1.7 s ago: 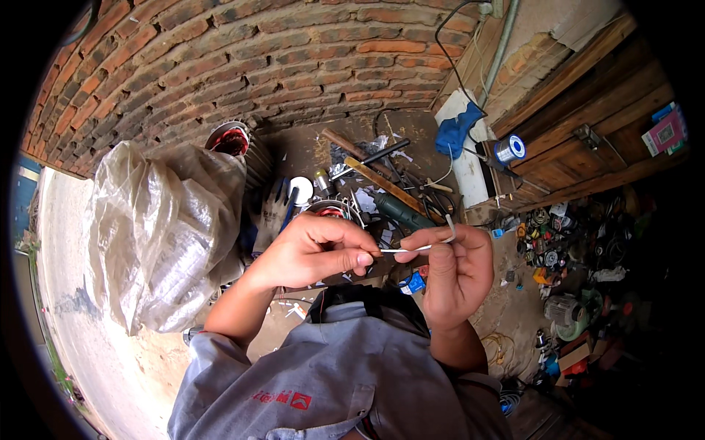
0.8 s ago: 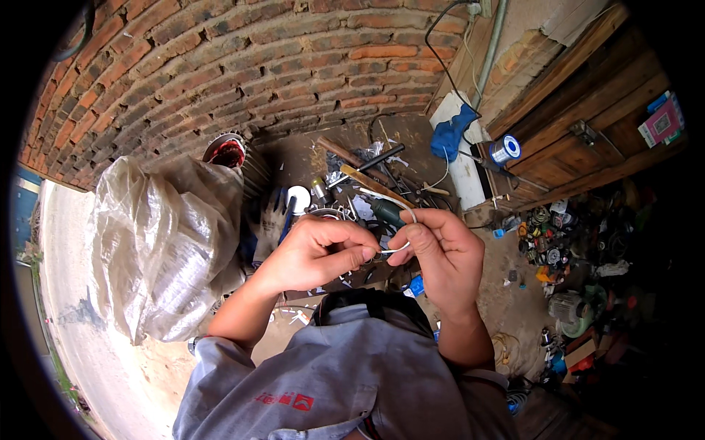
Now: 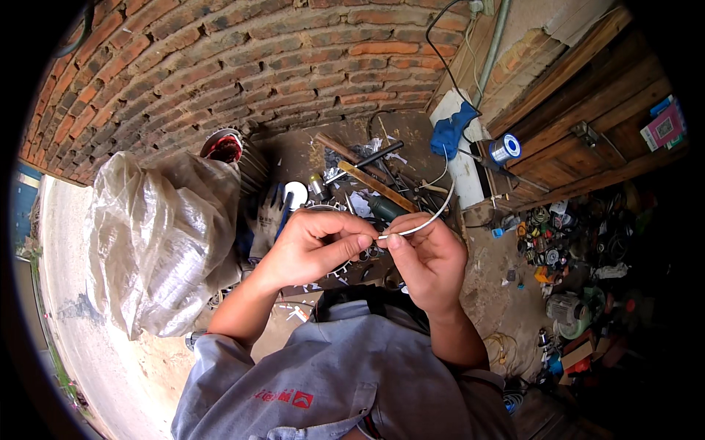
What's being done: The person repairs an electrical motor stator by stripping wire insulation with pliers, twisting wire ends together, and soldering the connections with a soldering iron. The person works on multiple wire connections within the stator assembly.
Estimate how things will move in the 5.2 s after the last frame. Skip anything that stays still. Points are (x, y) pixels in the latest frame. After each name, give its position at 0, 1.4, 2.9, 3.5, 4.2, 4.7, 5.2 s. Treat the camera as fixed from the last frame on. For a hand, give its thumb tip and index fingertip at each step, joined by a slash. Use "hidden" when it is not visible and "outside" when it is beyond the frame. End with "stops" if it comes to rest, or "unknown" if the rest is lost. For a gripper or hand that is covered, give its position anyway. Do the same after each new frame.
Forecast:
white insulating sleeve: (430, 220) (426, 226) (379, 222) (345, 223) (399, 189) (375, 248) (356, 293)
thin copper lead wires: hidden hidden hidden hidden hidden (292, 297) (319, 285)
left hand: (365, 242)/(373, 240) (365, 240)/(373, 235) (331, 236)/(327, 229) (317, 229)/(327, 216) (324, 228)/(327, 217) (317, 306)/(319, 288) (284, 296)/(292, 282)
right hand: (389, 240)/(392, 229) (395, 238)/(394, 228) (342, 229)/(345, 223) (336, 228)/(338, 206) (388, 199)/(385, 188) (318, 301)/(317, 287) (366, 294)/(360, 282)

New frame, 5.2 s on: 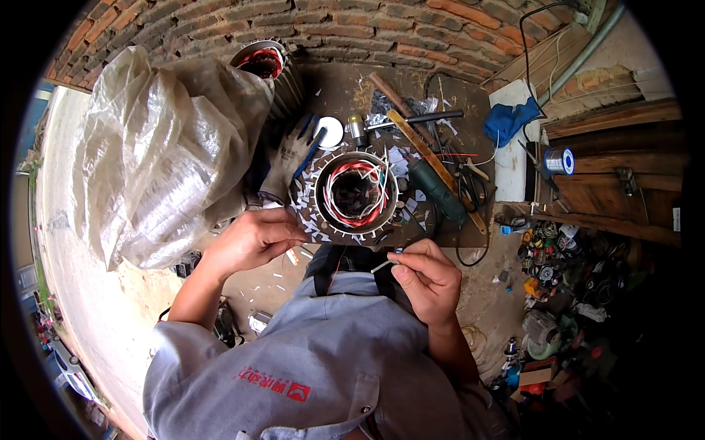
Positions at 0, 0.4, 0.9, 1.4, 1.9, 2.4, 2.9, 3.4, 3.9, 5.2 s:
white insulating sleeve: (382, 265) (475, 269) (475, 284) (477, 277) (453, 268) (418, 259) hidden hidden hidden hidden
thin copper lead wires: (342, 245) (412, 245) (420, 254) (420, 254) (407, 255) (386, 234) (372, 243) (357, 253) (365, 258) (370, 261)
left hand: (294, 248)/(309, 234) (389, 250)/(402, 234) (401, 254)/(413, 241) (402, 254)/(414, 241) (398, 251)/(408, 228) (382, 230)/(385, 209) (367, 270)/(370, 255) (360, 205)/(355, 204) (377, 200)/(371, 198) (382, 191)/(375, 190)
right hand: (393, 269)/(392, 255) (438, 267)/(443, 253) (436, 271)/(445, 258) (439, 270)/(448, 256) (414, 252)/(424, 240) (385, 238)/(391, 224) (365, 297)/(366, 273) (337, 294)/(333, 271) (345, 307)/(342, 283) (355, 305)/(346, 288)

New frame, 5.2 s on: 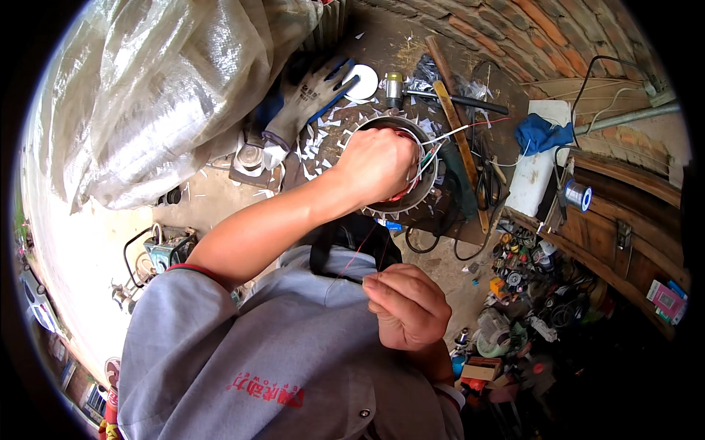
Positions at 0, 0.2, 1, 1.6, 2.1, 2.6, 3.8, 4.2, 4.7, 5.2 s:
white insulating sleeve: hidden hidden (409, 179) (419, 194) (423, 189) (414, 194) stops
thin copper lead wires: (384, 244) (387, 248) (399, 255) (433, 222) (445, 214) (423, 201) (445, 205) stops
left hand: (407, 164)/(400, 161) (408, 170)/(404, 166) (371, 198)/(399, 181) (409, 197)/(423, 187) (416, 190)/(420, 179) (408, 191)/(410, 184) (409, 190)/(413, 186) (396, 188)/(412, 188) (412, 196)/(414, 192) (412, 191)/(413, 190)
right hand: (364, 295)/(366, 281) (369, 298)/(369, 284) (379, 324)/(386, 309) (493, 268)/(478, 245) (415, 243)/(403, 231) (414, 197)/(420, 190) (419, 199)/(419, 190) stops

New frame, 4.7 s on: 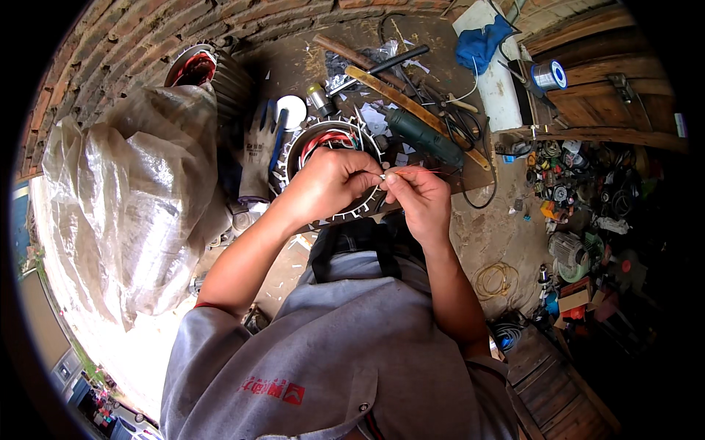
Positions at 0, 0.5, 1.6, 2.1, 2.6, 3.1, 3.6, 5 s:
black-handled scissors: (457, 120) (457, 120) (457, 120) (457, 120) (457, 120) (448, 119) (505, 146) (430, 221)
right hand: (389, 176)/(384, 173) (390, 177)/(384, 172) (409, 167)/(399, 168) (393, 164)/(384, 166) (447, 147)/(443, 133) (457, 134)/(450, 103) (487, 155)/(493, 132) (416, 238)/(414, 211)

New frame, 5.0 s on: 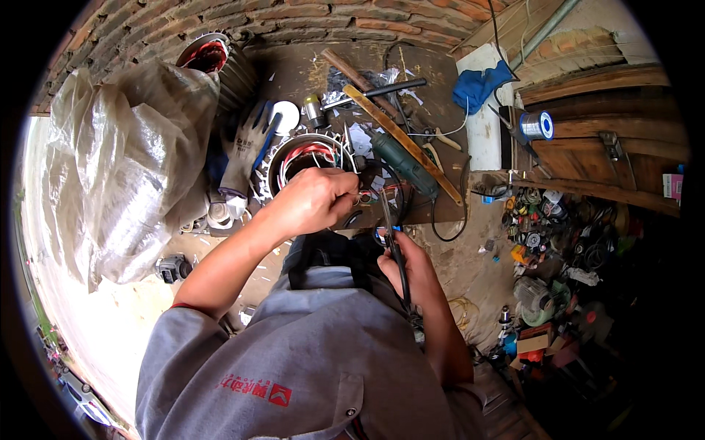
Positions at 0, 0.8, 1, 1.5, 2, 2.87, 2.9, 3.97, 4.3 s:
thin copper lead wires: (377, 191) (375, 190) (374, 190) (365, 193) (362, 197) (348, 191) (348, 193) (358, 189) (360, 199)
black-handled scissors: (394, 244) (390, 234) (390, 234) (393, 227) (432, 216) (443, 122) stops
dark green rotary wire-stripping tool: (405, 165) (405, 165) (405, 165) (405, 165) (405, 165) (383, 151) (381, 151) (443, 229) (433, 232)
flat yellow wooden stick: (404, 142) (404, 142) (404, 142) (404, 142) (404, 142) (390, 136) (388, 137) (394, 156) (391, 153)
left hand: (348, 200)/(345, 196) (348, 201)/(345, 197) (349, 202)/(344, 197) (349, 200)/(344, 197) (344, 205)/(341, 199) (332, 201)/(330, 188) (332, 201)/(330, 187) (334, 199)/(333, 189) (340, 205)/(343, 196)
right hand: (379, 258)/(382, 233) (376, 245)/(377, 222) (376, 244)/(378, 221) (383, 236)/(380, 216) (420, 220)/(420, 196) (386, 163)/(391, 140) (386, 163)/(391, 139) (431, 248)/(438, 206) (423, 253)/(428, 210)

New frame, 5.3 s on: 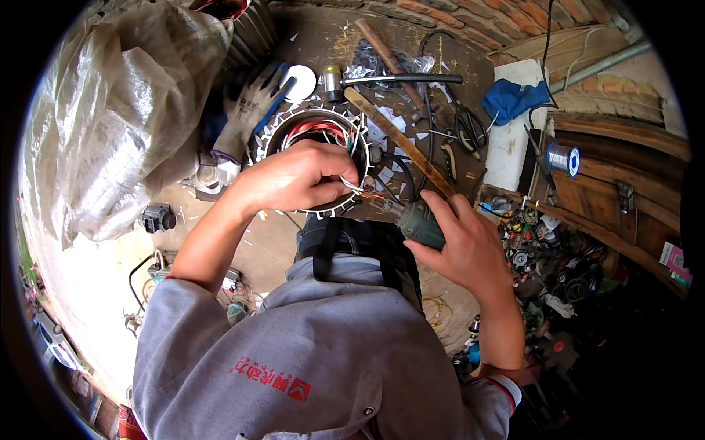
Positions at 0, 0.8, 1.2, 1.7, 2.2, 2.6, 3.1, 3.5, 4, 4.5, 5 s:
dark green rotary wire-stripping tool: (424, 225) (412, 217) (411, 218) (410, 218) (411, 218) (410, 218) (413, 221) (417, 224) (422, 229) (417, 228) (422, 234)

